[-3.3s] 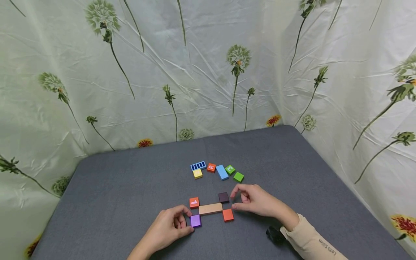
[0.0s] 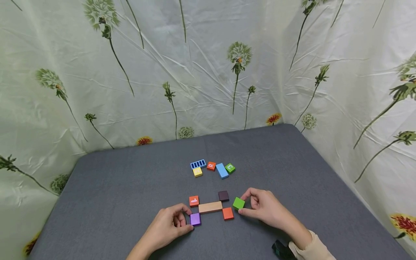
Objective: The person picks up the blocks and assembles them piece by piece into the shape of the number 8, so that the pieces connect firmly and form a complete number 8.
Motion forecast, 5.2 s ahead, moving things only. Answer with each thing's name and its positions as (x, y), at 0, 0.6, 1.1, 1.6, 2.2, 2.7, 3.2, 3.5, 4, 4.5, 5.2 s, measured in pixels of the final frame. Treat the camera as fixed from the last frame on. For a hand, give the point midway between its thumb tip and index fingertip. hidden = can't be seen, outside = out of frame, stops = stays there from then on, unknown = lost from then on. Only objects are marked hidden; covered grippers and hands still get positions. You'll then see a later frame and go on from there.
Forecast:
plain green square block: (239, 204) (232, 221) (231, 229) (235, 227) (230, 228) (228, 228) stops
right hand: (239, 207) (232, 226) (230, 235) (234, 233) (230, 237) (227, 237) stops

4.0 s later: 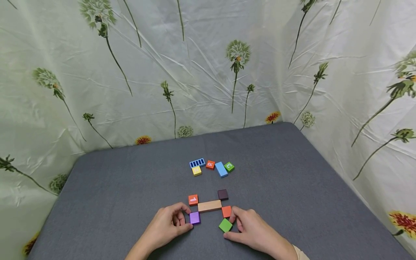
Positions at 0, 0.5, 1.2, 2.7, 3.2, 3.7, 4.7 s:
left hand: (190, 223) (190, 223) (190, 223) (183, 191) (187, 174) (192, 173) (194, 174)

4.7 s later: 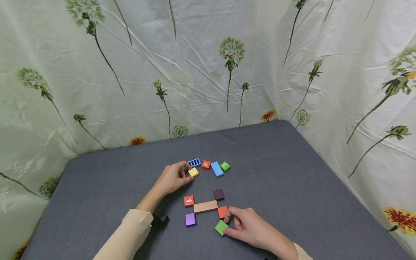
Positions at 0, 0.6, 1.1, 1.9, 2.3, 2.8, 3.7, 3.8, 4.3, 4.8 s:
yellow square block: (193, 173) (189, 176) (183, 186) (182, 216) (190, 235) (193, 238) (195, 237) (195, 236) (196, 234) (196, 233)
left hand: (190, 175) (184, 179) (178, 190) (178, 222) (185, 242) (188, 245) (189, 243) (189, 243) stops

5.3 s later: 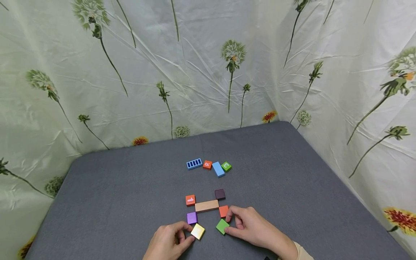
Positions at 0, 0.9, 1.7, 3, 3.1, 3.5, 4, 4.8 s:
plain light blue rectangular block: (218, 169) (218, 169) (218, 169) (218, 171) (218, 172) (219, 172) (221, 172) (227, 183)
right hand: (223, 230) (225, 206) (221, 174) (220, 173) (220, 173) (222, 175) (225, 175) (231, 188)

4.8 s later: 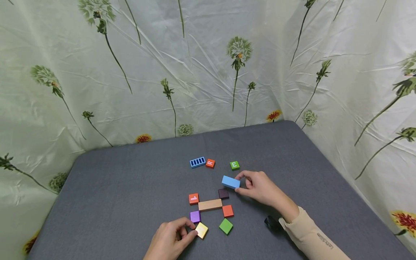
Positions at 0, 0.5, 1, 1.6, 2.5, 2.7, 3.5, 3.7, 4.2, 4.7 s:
plain light blue rectangular block: (231, 183) (234, 198) (232, 218) (220, 240) (216, 243) stops
right hand: (235, 187) (238, 202) (236, 225) (224, 245) (219, 247) (218, 246) (218, 244) stops

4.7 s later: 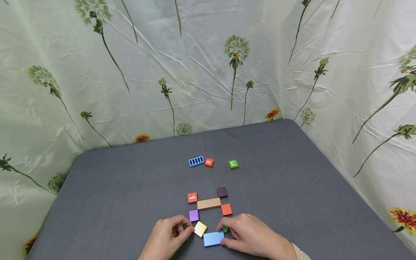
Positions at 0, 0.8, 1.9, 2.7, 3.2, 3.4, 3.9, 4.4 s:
green block with white number 3: (233, 164) (233, 164) (233, 164) (230, 169) (224, 174) (221, 176) (219, 178) (217, 181)
left hand: (192, 231) (184, 200) stops
right hand: (217, 241) (231, 198) (234, 165) (231, 169) (223, 175) (221, 176) unknown

